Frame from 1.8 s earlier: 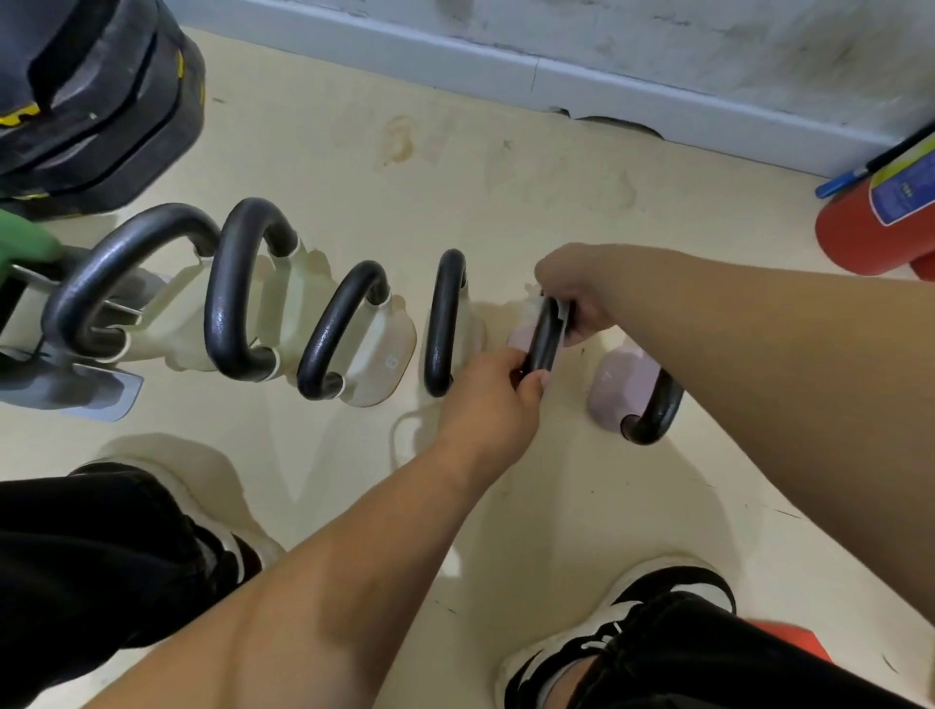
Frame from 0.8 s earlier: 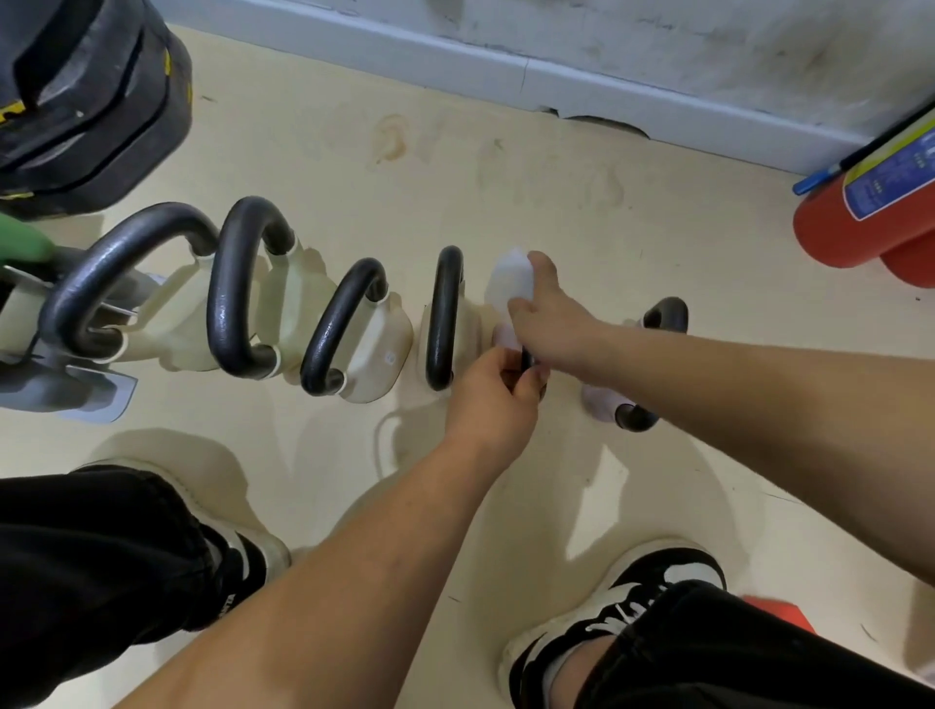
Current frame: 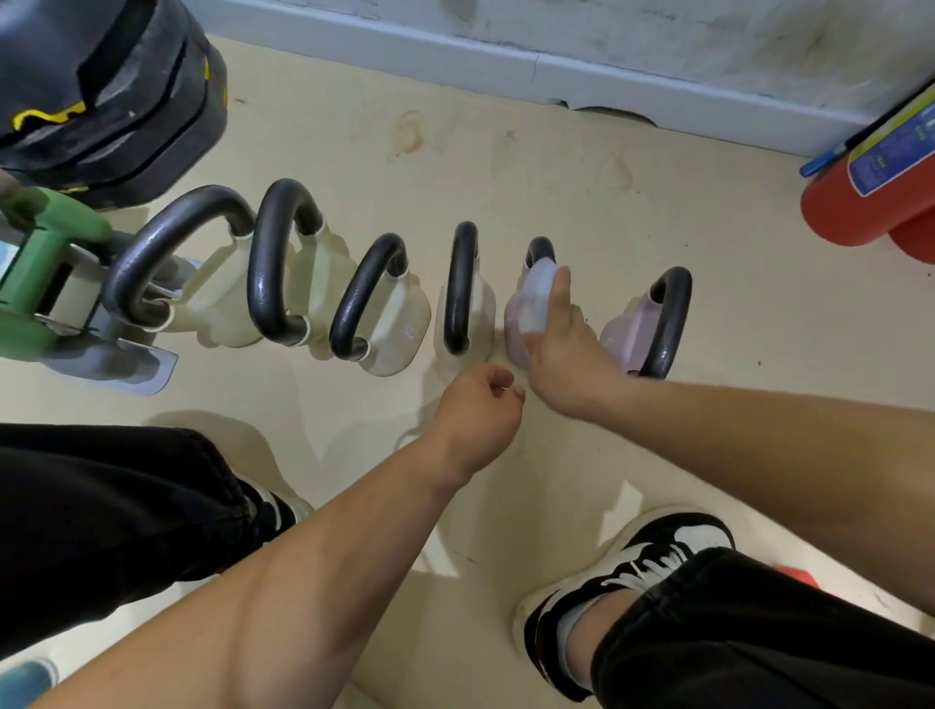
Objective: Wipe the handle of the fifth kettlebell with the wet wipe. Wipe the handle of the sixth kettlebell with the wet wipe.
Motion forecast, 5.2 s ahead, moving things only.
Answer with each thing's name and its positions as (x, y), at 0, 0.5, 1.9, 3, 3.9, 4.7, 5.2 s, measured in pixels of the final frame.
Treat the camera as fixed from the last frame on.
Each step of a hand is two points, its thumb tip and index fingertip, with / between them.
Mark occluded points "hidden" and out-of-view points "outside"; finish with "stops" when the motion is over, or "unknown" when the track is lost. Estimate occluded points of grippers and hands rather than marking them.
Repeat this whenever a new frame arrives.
white wet wipe: (536, 295) (538, 239) (562, 290) (546, 313) (663, 284) (693, 286) (717, 277)
lilac kettlebell with black handle: (649, 330) (649, 330) (649, 330) (649, 330) (649, 330) (653, 357) (656, 352)
left hand: (516, 383)/(511, 374) (518, 380)/(514, 373) (562, 258)/(548, 286) (542, 340)/(530, 284) (664, 299)/(656, 320) (697, 283)/(681, 305) (702, 288)/(712, 301)
right hand: (532, 346)/(566, 265) (537, 271)/(558, 252) (574, 242)/(585, 285) (595, 246)/(608, 279) (697, 271)/(672, 284) (682, 282)/(666, 275) (681, 287)/(661, 285)

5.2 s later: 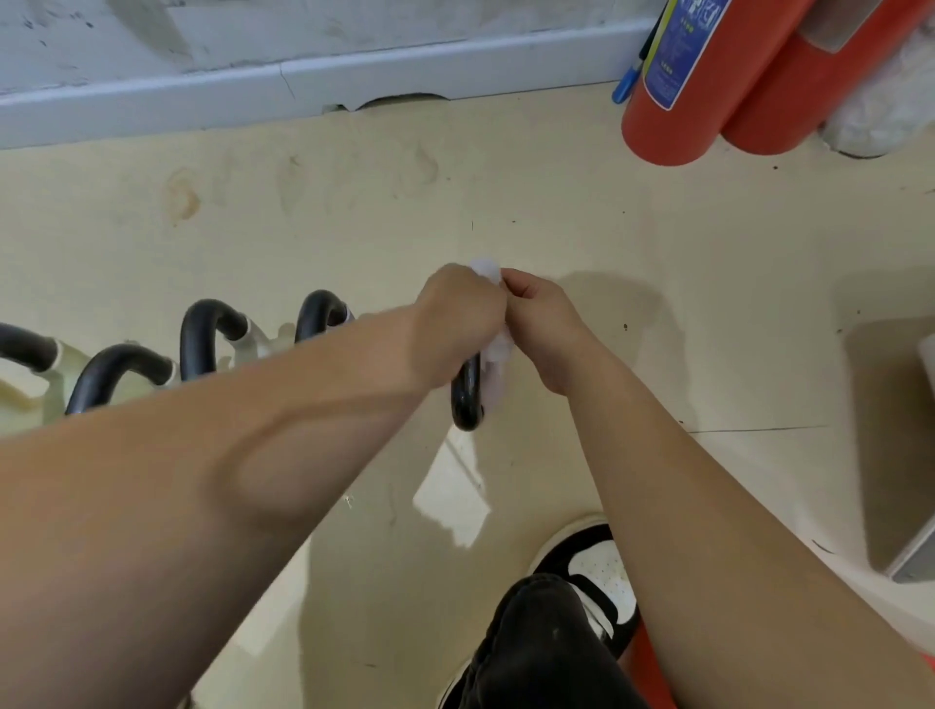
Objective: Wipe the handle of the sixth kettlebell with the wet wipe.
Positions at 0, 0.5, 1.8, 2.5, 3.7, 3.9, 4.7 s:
white wet wipe: (489, 278) (478, 343) hidden (494, 316) (472, 381) (473, 349) (480, 408)
lilac kettlebell with black handle: (479, 373) (474, 323) (478, 389) (473, 361) (469, 339) (473, 333) (469, 351)
left hand: (485, 292)/(488, 311) (478, 368)/(443, 302) (467, 333)/(474, 325) (477, 284)/(489, 303) (487, 392)/(463, 338) (483, 344)/(473, 340) (496, 408)/(478, 369)
right hand: (484, 289)/(465, 292) (480, 278)/(461, 278) (487, 325)/(477, 320) (485, 323)/(481, 330) (474, 312)/(467, 325) (472, 327)/(464, 325) (478, 338)/(471, 319)

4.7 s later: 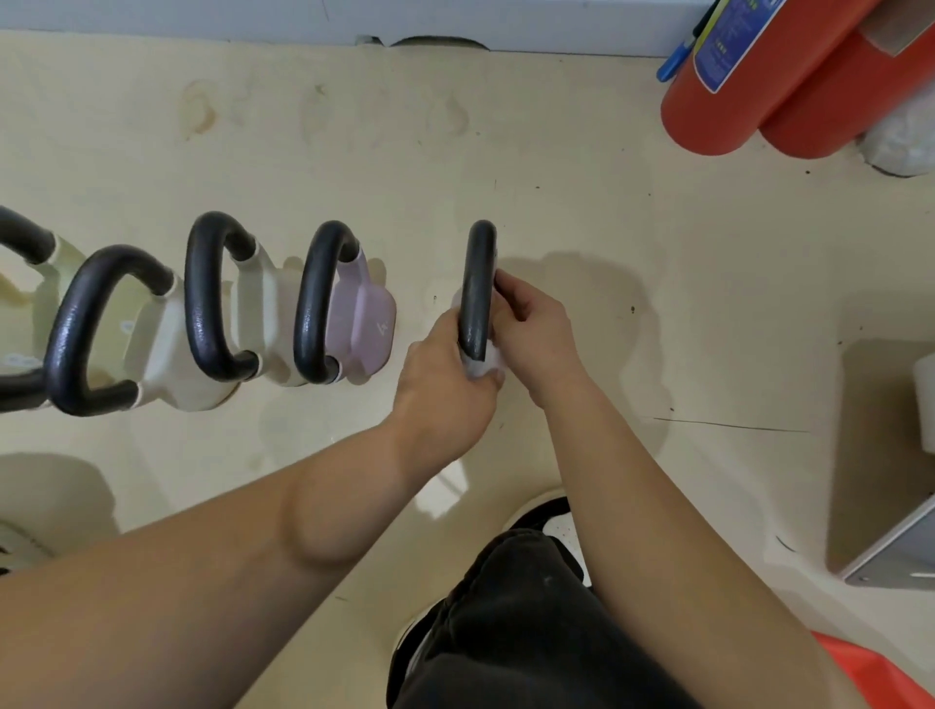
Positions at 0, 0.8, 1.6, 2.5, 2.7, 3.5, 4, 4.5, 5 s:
white wet wipe: (482, 361) (432, 323) (462, 282) (498, 366) (437, 291) (498, 213) (454, 268) (472, 292) (507, 301)
lilac kettlebell with black handle: (479, 304) (480, 314) (479, 310) (484, 309) (484, 286) (473, 295) (479, 276) (478, 278) (477, 311)
left hand: (499, 363)/(486, 323) (432, 321)/(449, 300) (448, 324)/(449, 302) (443, 347)/(459, 329) (451, 352)/(449, 359) (425, 337)/(449, 319) (397, 339)/(418, 315) (417, 333)/(442, 322) (436, 331)/(453, 328)
right hand: (489, 295)/(484, 276) (524, 279)/(509, 303) (498, 282)/(476, 280) (512, 364)/(500, 325) (456, 337)/(438, 283) (476, 264)/(487, 221) (435, 333)/(452, 338) (462, 380)/(459, 333) (510, 275)/(505, 276)

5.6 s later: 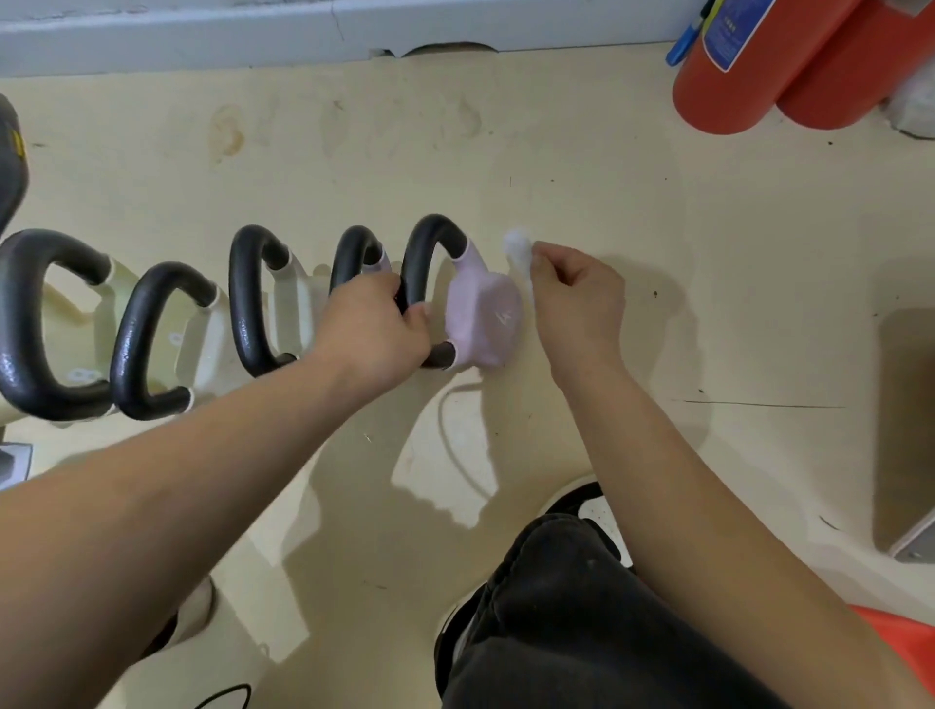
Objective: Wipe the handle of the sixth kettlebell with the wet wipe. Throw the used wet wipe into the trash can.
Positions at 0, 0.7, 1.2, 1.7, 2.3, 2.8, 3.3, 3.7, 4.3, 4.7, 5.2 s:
white wet wipe: (519, 251) (495, 324) (527, 280) (510, 238) (507, 265) (446, 370) outside outside hidden hidden hidden
lilac kettlebell with black handle: (460, 297) (481, 292) (511, 310) (505, 312) (509, 289) (499, 306) (499, 306) hidden hidden hidden hidden
left hand: (424, 302)/(415, 320) (477, 307)/(466, 313) (492, 278)/(522, 285) (511, 265)/(521, 306) (500, 274)/(520, 278) (410, 339)/(413, 375) outside outside unknown
right hand: (535, 268)/(525, 285) (515, 304)/(487, 303) (561, 236)/(547, 233) (550, 284)/(541, 290) (519, 318)/(518, 337) (512, 313)/(524, 342) outside outside unknown

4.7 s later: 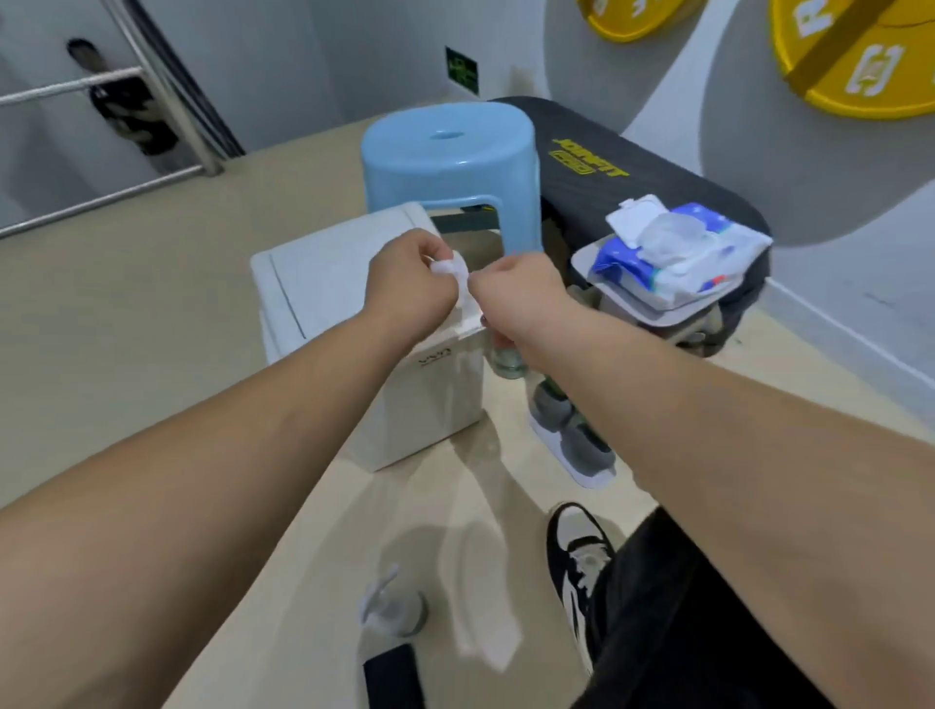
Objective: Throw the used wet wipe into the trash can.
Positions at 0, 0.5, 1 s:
left hand: (448, 268)/(458, 265) (396, 290)/(393, 314) (424, 311)/(419, 312)
right hand: (471, 287)/(477, 301) (438, 300)/(437, 301) (442, 305)/(439, 312)

